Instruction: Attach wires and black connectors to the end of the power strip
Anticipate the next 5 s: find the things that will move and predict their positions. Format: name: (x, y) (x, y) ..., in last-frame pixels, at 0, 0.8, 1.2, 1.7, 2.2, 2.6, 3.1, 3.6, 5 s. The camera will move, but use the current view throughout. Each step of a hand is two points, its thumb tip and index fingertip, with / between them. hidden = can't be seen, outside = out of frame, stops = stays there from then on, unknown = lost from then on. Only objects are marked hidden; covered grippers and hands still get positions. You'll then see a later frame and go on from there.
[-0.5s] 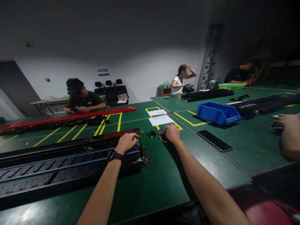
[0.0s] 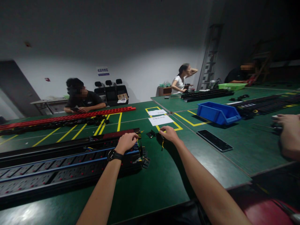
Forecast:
black connector block: (160, 132) (151, 131) (143, 135) (142, 138) (142, 141) (142, 140) (142, 140) stops
right hand: (160, 131)/(159, 131) (155, 128)/(153, 127) (148, 135)/(147, 136) (147, 139)/(146, 138) (145, 141)/(146, 141) (146, 137)/(141, 135) (146, 140)/(139, 137) (145, 142)/(138, 137) (148, 135)/(146, 133)

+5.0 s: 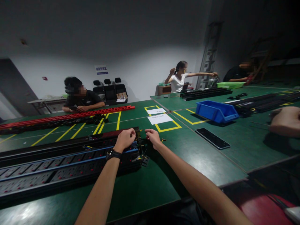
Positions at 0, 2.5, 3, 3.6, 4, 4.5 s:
short yellow wire: (163, 141) (163, 141) (163, 141) (162, 141) (162, 142) (153, 139)

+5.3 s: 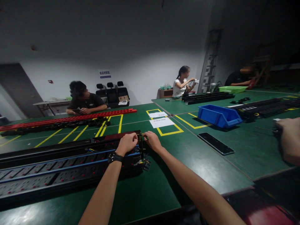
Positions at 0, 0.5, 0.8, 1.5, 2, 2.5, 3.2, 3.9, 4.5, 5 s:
black connector block: (152, 136) (152, 136) (152, 136) (152, 136) (155, 132) (154, 132) (147, 131) (147, 133) (145, 135) (145, 135)
right hand: (146, 138)/(143, 138) (146, 137)/(144, 135) (146, 135)/(145, 131) (157, 131)/(154, 129) (156, 133)/(153, 134) (155, 134)/(154, 135) (148, 133)/(148, 132) (145, 135)/(145, 132) stops

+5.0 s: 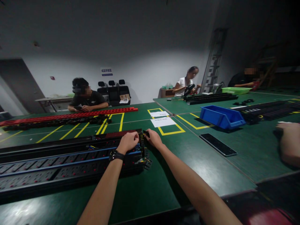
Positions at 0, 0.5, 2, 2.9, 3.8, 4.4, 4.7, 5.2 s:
black connector with metal terminals: (147, 164) (147, 164) (148, 162) (148, 160) stops
left hand: (136, 139)/(138, 140) (135, 138)/(137, 139) (143, 157)/(144, 159) (148, 163)/(144, 160) (146, 161)/(145, 161) (147, 162)/(145, 160) (151, 162)/(145, 159) (150, 159)/(145, 160)

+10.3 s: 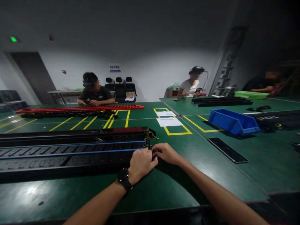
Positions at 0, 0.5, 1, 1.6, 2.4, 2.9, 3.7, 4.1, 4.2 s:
black connector with metal terminals: (155, 155) (155, 155) (155, 154) (156, 156) (165, 149) (164, 149) (155, 152) stops
right hand: (156, 153)/(151, 154) (155, 153)/(151, 154) (155, 155)/(152, 154) (158, 159)/(157, 158) (167, 147)/(168, 148) (167, 146)/(167, 146) (156, 151)/(154, 152) (157, 155)/(152, 156) (157, 156)/(152, 156)

